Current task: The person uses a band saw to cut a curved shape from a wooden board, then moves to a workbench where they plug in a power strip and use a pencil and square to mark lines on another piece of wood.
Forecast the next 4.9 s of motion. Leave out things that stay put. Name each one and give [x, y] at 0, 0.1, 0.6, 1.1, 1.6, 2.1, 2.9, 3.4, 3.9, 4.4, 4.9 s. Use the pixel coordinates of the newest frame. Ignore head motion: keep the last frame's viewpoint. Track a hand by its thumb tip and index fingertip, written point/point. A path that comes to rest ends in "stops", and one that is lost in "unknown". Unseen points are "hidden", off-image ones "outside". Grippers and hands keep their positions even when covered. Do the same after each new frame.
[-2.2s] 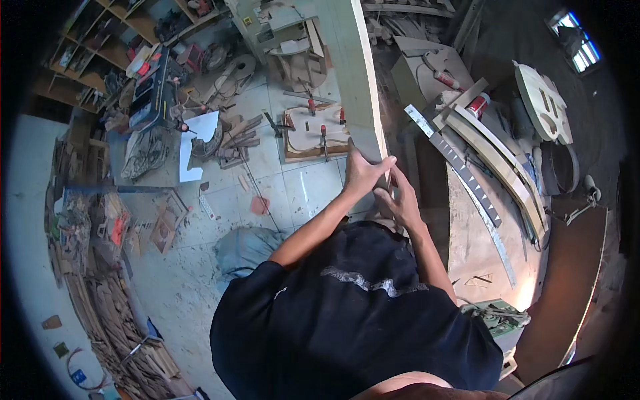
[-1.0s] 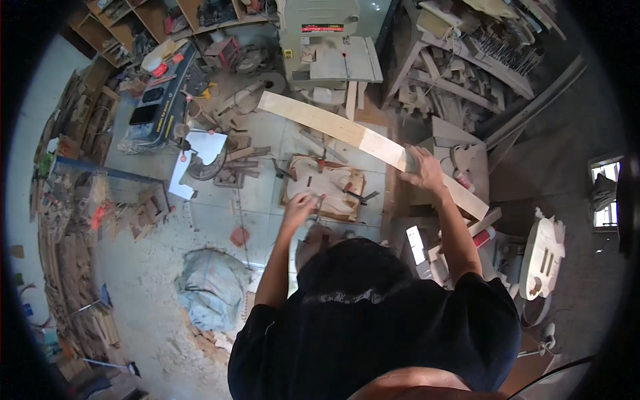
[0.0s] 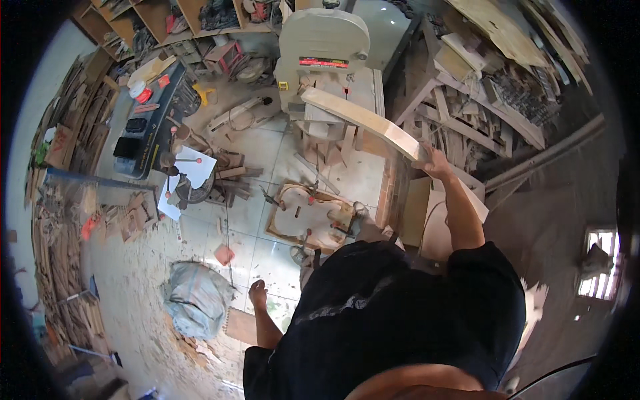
long pale wooden board: [392, 133] [401, 125] [381, 110] [377, 110] [376, 108] [376, 108] [376, 108] [374, 110] [371, 115] [370, 118] [372, 121]
left hand: [261, 281]/[261, 280] [275, 281]/[276, 281] [314, 285]/[307, 285] [324, 284]/[316, 285] [329, 242]/[318, 240] [331, 275]/[322, 276] [336, 281]/[328, 283] [321, 272]/[314, 271] [269, 257]/[265, 256] [288, 123]/[283, 122] [286, 98]/[279, 91]
right hand: [415, 166]/[421, 145] [430, 157]/[432, 136] [416, 132]/[409, 112] [414, 129]/[408, 109] [414, 128]/[407, 109] [413, 128]/[406, 108] [413, 127]/[405, 109] [412, 129]/[407, 109] [413, 137]/[407, 118] [417, 141]/[412, 123] [419, 141]/[414, 122]

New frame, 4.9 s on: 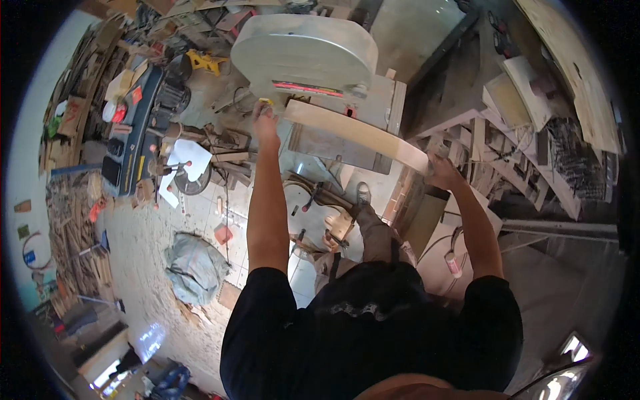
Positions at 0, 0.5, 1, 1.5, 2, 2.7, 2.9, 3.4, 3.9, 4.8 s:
long pale wooden board: [378, 140] [374, 139] [378, 140] [369, 132] [379, 137] [388, 176] [396, 181] [378, 187] [358, 162] [358, 148]
left hand: [271, 108]/[264, 99] [269, 113]/[263, 105] [281, 113]/[271, 101] [288, 104]/[269, 99] [299, 119]/[293, 120] [357, 164]/[362, 163] [356, 162]/[361, 160] [335, 173]/[341, 176] [293, 144]/[280, 135] [301, 126]/[280, 108]
right hand: [428, 177]/[428, 151] [426, 178]/[427, 151] [431, 177]/[430, 149] [431, 173]/[428, 152] [431, 170]/[428, 150] [442, 225]/[445, 204] [444, 237]/[448, 220] [426, 241]/[428, 222] [408, 218]/[413, 199] [407, 205]/[411, 185]

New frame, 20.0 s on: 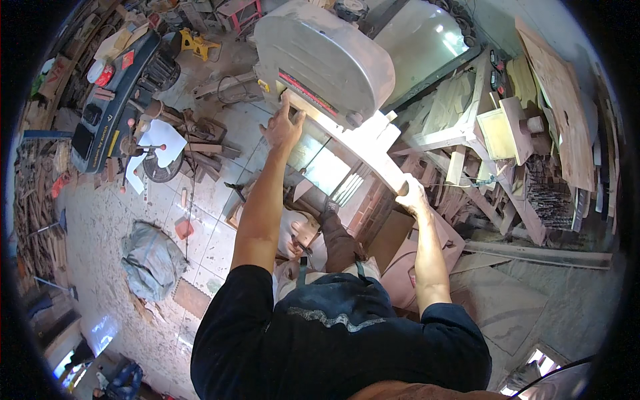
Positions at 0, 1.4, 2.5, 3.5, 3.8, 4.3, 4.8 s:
long pale wooden board: [355, 141] [356, 140] [357, 140] [357, 140] [358, 140] [358, 139] [394, 146]
right hand: [398, 198]/[402, 178] [400, 194]/[404, 175] [400, 193]/[405, 173] [401, 192]/[406, 172] [401, 192]/[406, 171] [401, 192]/[406, 170] [407, 194]/[419, 178]

